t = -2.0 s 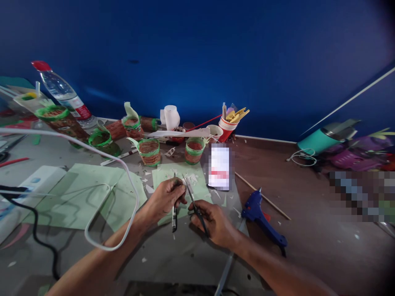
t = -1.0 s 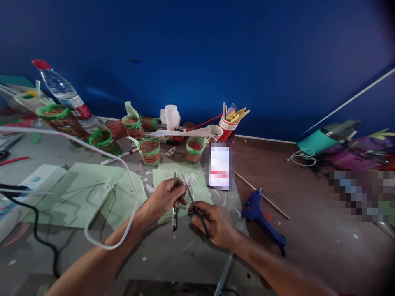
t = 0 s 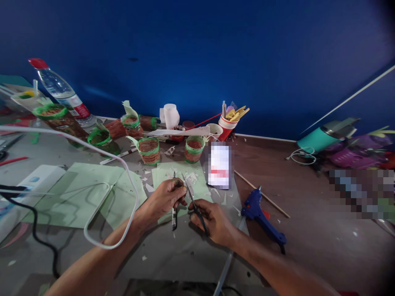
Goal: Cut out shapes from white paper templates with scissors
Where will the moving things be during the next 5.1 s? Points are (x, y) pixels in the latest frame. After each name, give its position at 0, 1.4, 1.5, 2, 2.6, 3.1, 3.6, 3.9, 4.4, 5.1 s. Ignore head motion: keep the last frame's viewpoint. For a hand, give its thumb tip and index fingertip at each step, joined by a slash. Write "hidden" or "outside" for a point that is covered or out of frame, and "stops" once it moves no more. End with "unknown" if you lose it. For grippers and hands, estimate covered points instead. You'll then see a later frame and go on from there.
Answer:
white paper template piece: (185, 185) (188, 186) (188, 186) (186, 187) (187, 190) (187, 189) (186, 188) (186, 188) (186, 188) (178, 180)
left hand: (187, 189)/(183, 196) (189, 187)/(186, 191) (188, 187)/(186, 190) (188, 190)/(186, 192) (190, 192)/(185, 194) (189, 190)/(186, 193) (187, 189)/(185, 187) (187, 190)/(185, 189) (186, 191)/(184, 191) (185, 183)/(182, 182)
right hand: (189, 218)/(191, 216) (189, 215)/(192, 212) (190, 214)/(192, 213) (189, 215)/(189, 213) (191, 216)/(193, 217) (192, 213)/(192, 214) (190, 215)/(194, 213) (191, 214)/(194, 213) (189, 215)/(193, 214) (195, 208)/(194, 206)

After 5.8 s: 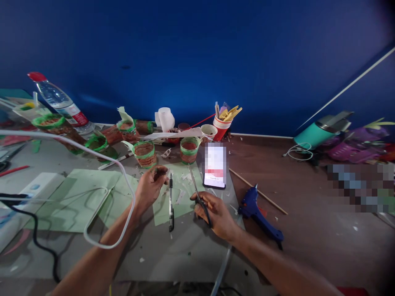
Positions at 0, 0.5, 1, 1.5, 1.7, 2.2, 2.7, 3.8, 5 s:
narrow white paper template piece: (181, 196) (181, 196) (181, 196) (181, 196) (181, 196) (181, 196) (182, 194) (176, 179) (176, 183)
left hand: (168, 176)/(166, 172) (166, 175)/(167, 173) (164, 175)/(166, 173) (163, 176)/(164, 173) (163, 175)/(165, 172) (183, 200)/(187, 192) (179, 201)/(185, 193) (179, 183)/(176, 178) (183, 185)/(180, 189)

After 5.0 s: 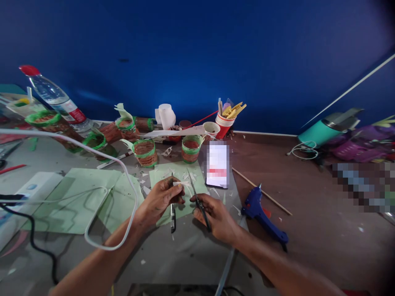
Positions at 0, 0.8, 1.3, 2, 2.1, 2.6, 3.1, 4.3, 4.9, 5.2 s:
left hand: (185, 186)/(181, 189) (187, 189)/(185, 197) (187, 189)/(184, 197) (182, 186)/(181, 194) (182, 184)/(181, 191) (183, 186)/(184, 183) (181, 184)/(178, 184) (187, 184)/(182, 189) stops
right hand: (191, 212)/(190, 206) (191, 211)/(191, 209) (190, 213)/(192, 211) (189, 214)/(191, 212) (191, 212)/(191, 209) (193, 209)/(193, 206) (191, 213)/(190, 208) (188, 217)/(187, 212) (188, 215)/(189, 217) (188, 215)/(189, 218)

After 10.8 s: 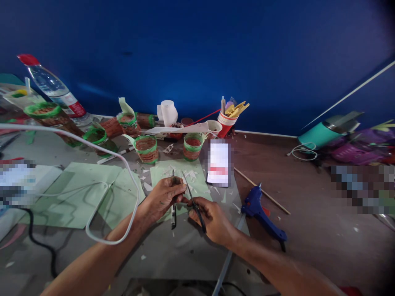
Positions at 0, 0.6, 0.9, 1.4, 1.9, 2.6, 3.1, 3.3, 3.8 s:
black-handled scissors: (194, 203) (198, 198) (201, 196) (197, 200) (195, 202) stops
narrow white paper template piece: (185, 183) (178, 176) (184, 176) (176, 177) (177, 173) stops
left hand: (190, 186)/(185, 188) (185, 180)/(181, 183) (183, 178)/(180, 179) (183, 178)/(180, 179) (184, 177)/(177, 170) stops
right hand: (189, 212)/(188, 212) (197, 205)/(193, 204) (199, 202)/(195, 201) (192, 208)/(192, 205) (188, 212)/(188, 208) (187, 213)/(188, 210) (188, 214)/(189, 211) stops

